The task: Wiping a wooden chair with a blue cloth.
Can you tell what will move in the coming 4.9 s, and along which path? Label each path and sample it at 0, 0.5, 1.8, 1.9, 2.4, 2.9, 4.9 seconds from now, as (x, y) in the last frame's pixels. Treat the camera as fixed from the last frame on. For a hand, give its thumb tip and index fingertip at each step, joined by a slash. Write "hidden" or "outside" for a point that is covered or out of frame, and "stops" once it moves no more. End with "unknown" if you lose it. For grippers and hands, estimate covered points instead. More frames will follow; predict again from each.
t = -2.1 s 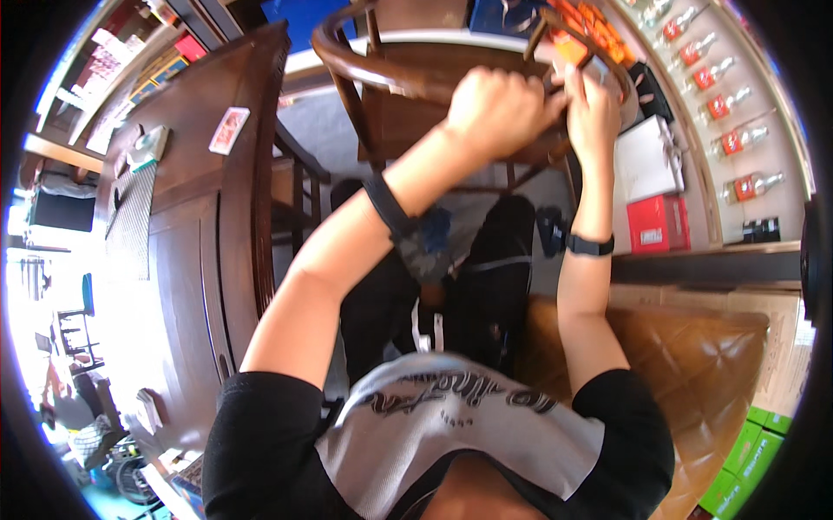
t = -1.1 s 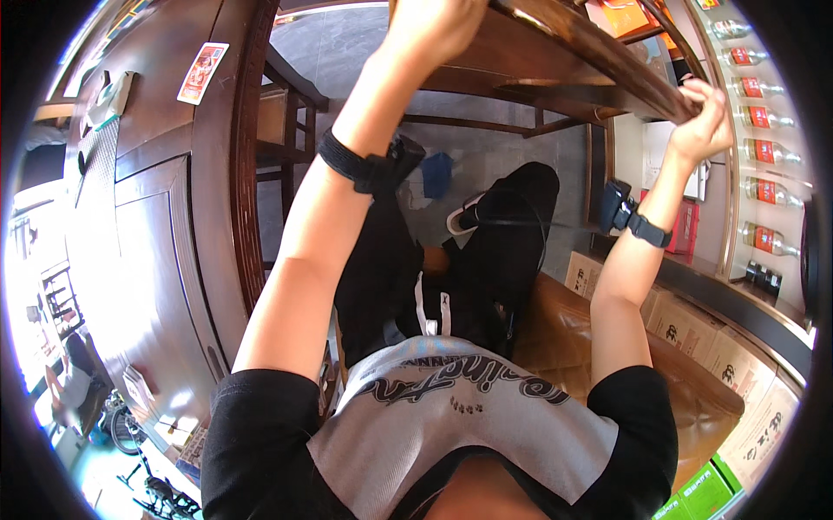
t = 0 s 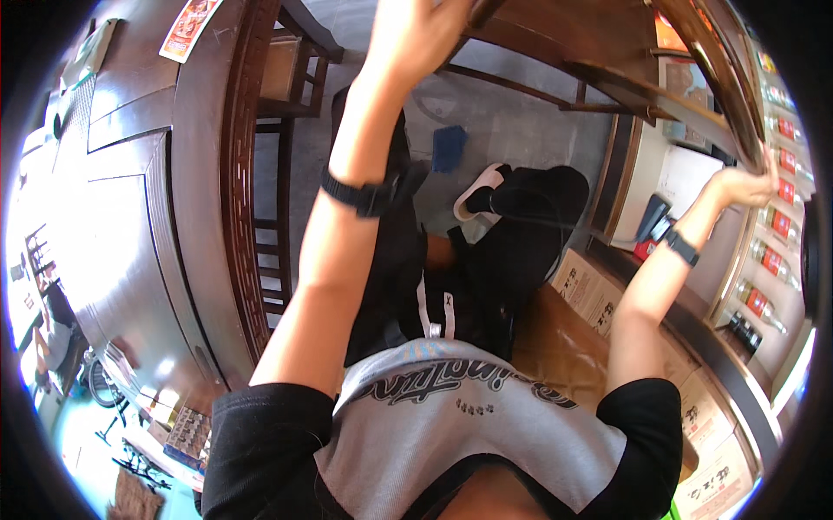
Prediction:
blue cloth: (448, 148) (448, 148) (441, 165) (439, 163) (441, 171) (434, 133) (729, 192)
wooden armchair with curved back: (592, 45) (557, 15) (557, 15) (557, 15) (557, 15) (557, 15) (614, 54)
left hand: outside (382, 122)/(364, 102) (377, 139)/(373, 118) (377, 140)/(372, 119) (375, 140)/(370, 120) (394, 102)/(394, 94) (603, 170)/(633, 125)
right hand: (774, 180)/(764, 146) (492, 117)/(483, 98) (446, 159)/(444, 158) (446, 156)/(445, 155) (445, 164)/(441, 153) (450, 141)/(445, 127) (713, 186)/(730, 180)

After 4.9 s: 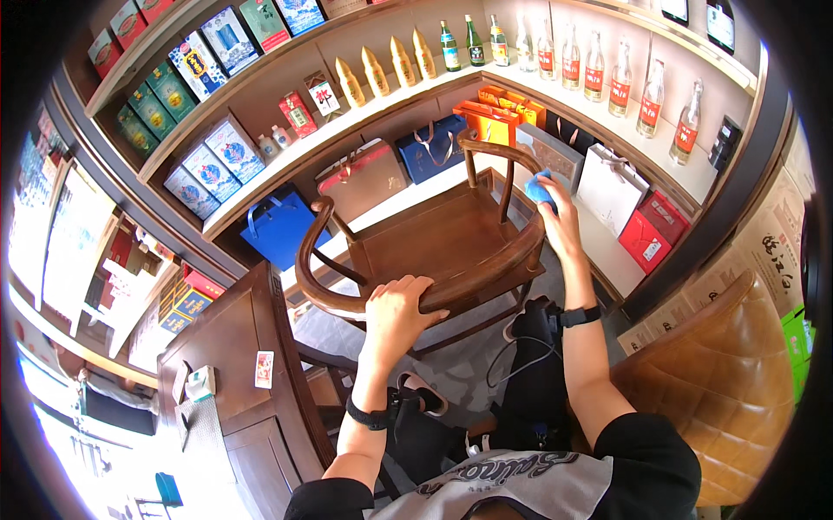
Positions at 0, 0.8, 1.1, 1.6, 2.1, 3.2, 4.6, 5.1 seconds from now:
blue cloth: (540, 191) (445, 302) (468, 295) (543, 183) (536, 170) (402, 290) (431, 272) (421, 265)
left hand: (444, 313)/(428, 284) (347, 257)/(354, 273) (343, 261)/(353, 278) (341, 268)/(353, 287) (348, 263)/(359, 283) (340, 265)/(352, 281) (344, 256)/(357, 270) (477, 257)/(461, 236)
right hand: (544, 201)/(544, 179) (374, 297)/(385, 290) (392, 287)/(407, 291) (526, 161)/(523, 178) (524, 154)/(526, 164) (415, 284)/(429, 288) (445, 258)/(452, 262) (480, 231)/(475, 199)

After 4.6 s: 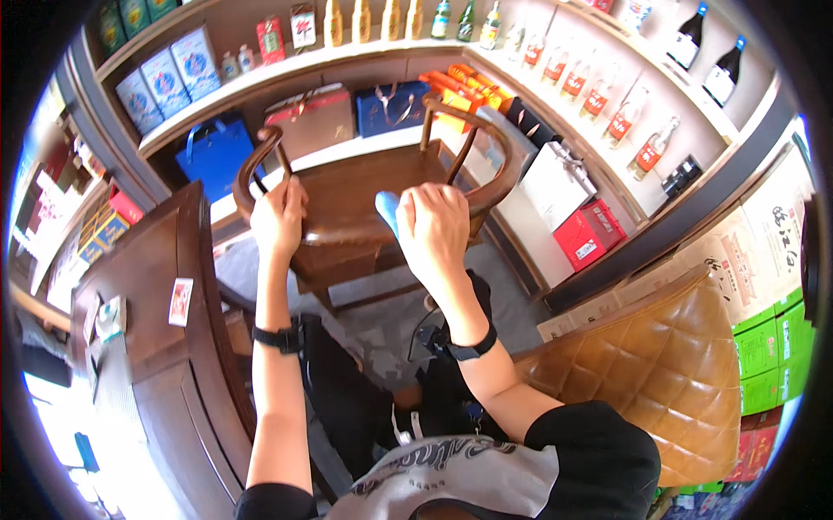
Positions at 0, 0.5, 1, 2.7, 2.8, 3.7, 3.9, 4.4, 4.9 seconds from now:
blue cloth: (388, 209) (381, 199) (417, 235) (270, 148) (273, 147) (251, 191) (242, 216) (416, 240) (415, 230)
left hand: (294, 179)/(302, 198) (443, 201)/(431, 177) (403, 203)/(390, 214) (277, 139)/(284, 133) (277, 139)/(285, 132) (246, 174)/(259, 179) (231, 196)/(243, 200) (405, 203)/(389, 217) (405, 206)/(394, 211)
right hand: (407, 197)/(412, 203) (450, 177)/(449, 146) (476, 175)/(470, 176) (523, 211)/(510, 220) (523, 211)/(510, 220) (491, 200)/(484, 213) (462, 197)/(458, 200) (455, 181)/(453, 189) (458, 179)/(455, 182)

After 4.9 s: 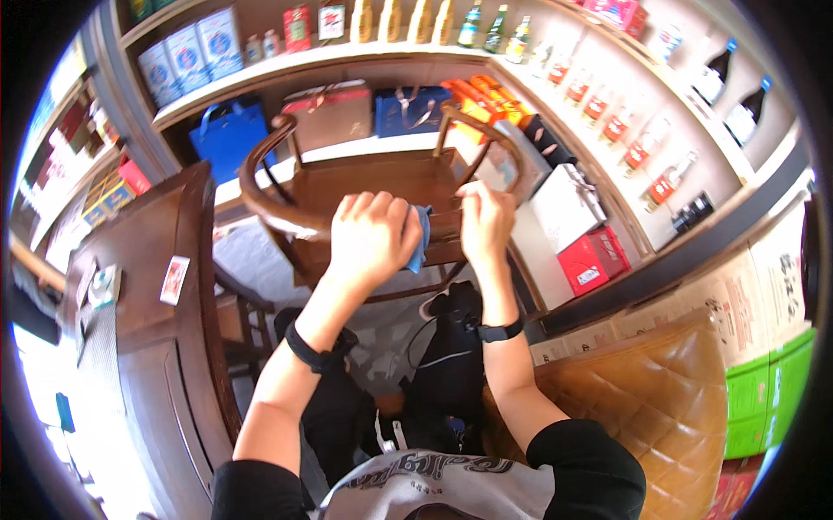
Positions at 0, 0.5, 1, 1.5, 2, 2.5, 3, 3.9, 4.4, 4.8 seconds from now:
blue cloth: (418, 239) (270, 196) (288, 216) (408, 196) (477, 228) (505, 194) (511, 147) (443, 206) (485, 198) (518, 158)
left hand: (411, 213)/(399, 217) (262, 174)/(270, 170) (282, 188)/(283, 185) (480, 203)/(456, 210) (383, 165)/(382, 147) (404, 199)/(386, 226) (403, 205)/(388, 233) (411, 190)/(395, 213) (411, 206)/(395, 230) (407, 207)/(395, 233)
right hand: (468, 191)/(465, 194) (488, 189)/(478, 190) (480, 185)/(473, 190) (535, 199)/(517, 182) (406, 198)/(412, 211) (509, 202)/(504, 195) (507, 151)/(503, 153) (453, 197)/(456, 201) (489, 208)/(483, 203) (529, 154)/(518, 164)

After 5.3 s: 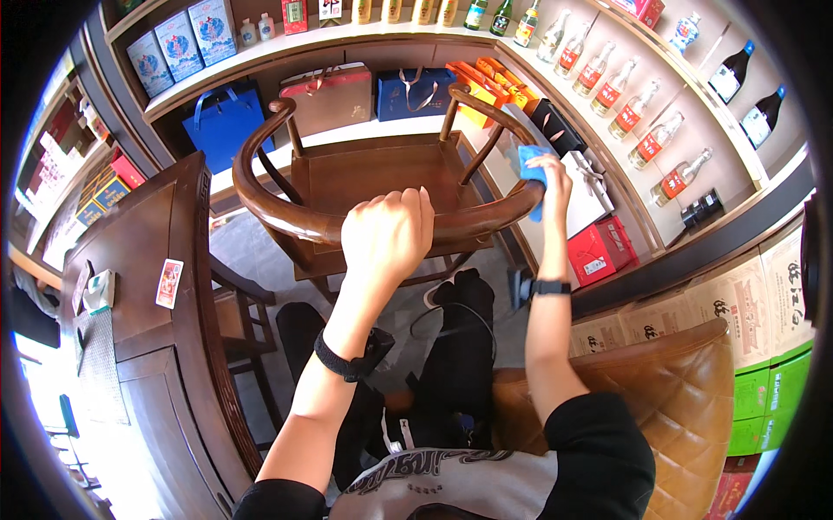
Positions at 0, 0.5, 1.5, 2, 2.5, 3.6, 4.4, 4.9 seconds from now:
blue cloth: (532, 170) (466, 192) (526, 139) (504, 189) (459, 193) (286, 208) (249, 151) (264, 199)
left hand: (424, 193)/(407, 218) (424, 193)/(406, 214) (416, 195)/(405, 220) (434, 183)/(416, 204) (539, 204)/(519, 183) (272, 171)/(275, 177) (240, 123)/(253, 123) (246, 174)/(256, 176)
right hand: (546, 165)/(533, 169) (432, 220)/(434, 207) (537, 123)/(521, 132) (513, 187)/(504, 186) (521, 204)/(506, 183) (536, 185)/(522, 178) (551, 207)/(533, 199) (539, 193)/(523, 193)

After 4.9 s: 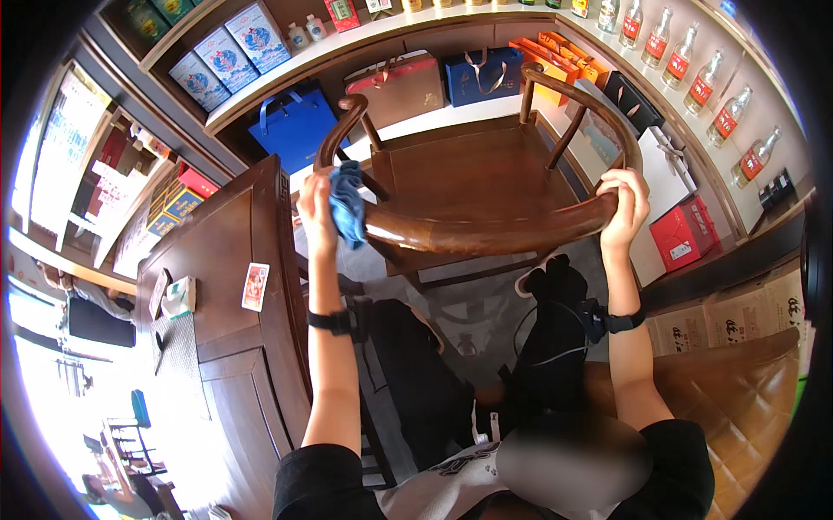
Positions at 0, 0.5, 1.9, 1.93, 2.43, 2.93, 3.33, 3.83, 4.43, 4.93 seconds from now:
blue cloth: (346, 203) (569, 209) (340, 207) (339, 208) (333, 195) (331, 155) (340, 139) (337, 151) (394, 210) (549, 182)
left hand: (324, 180)/(336, 181) (568, 215)/(555, 206) (355, 216)/(339, 182) (354, 217)/(342, 182) (333, 195)/(334, 158) (335, 163)/(323, 134) (344, 150)/(340, 129) (339, 160)/(339, 131) (403, 212)/(389, 184) (584, 201)/(585, 179)
right hand: (624, 182)/(608, 182) (612, 176)/(598, 174) (609, 184)/(595, 181) (611, 185)/(596, 182) (623, 193)/(607, 186) (629, 207)/(611, 196) (627, 220)/(613, 207) (625, 204)/(609, 197) (612, 173)/(599, 172) (611, 159)/(599, 159)

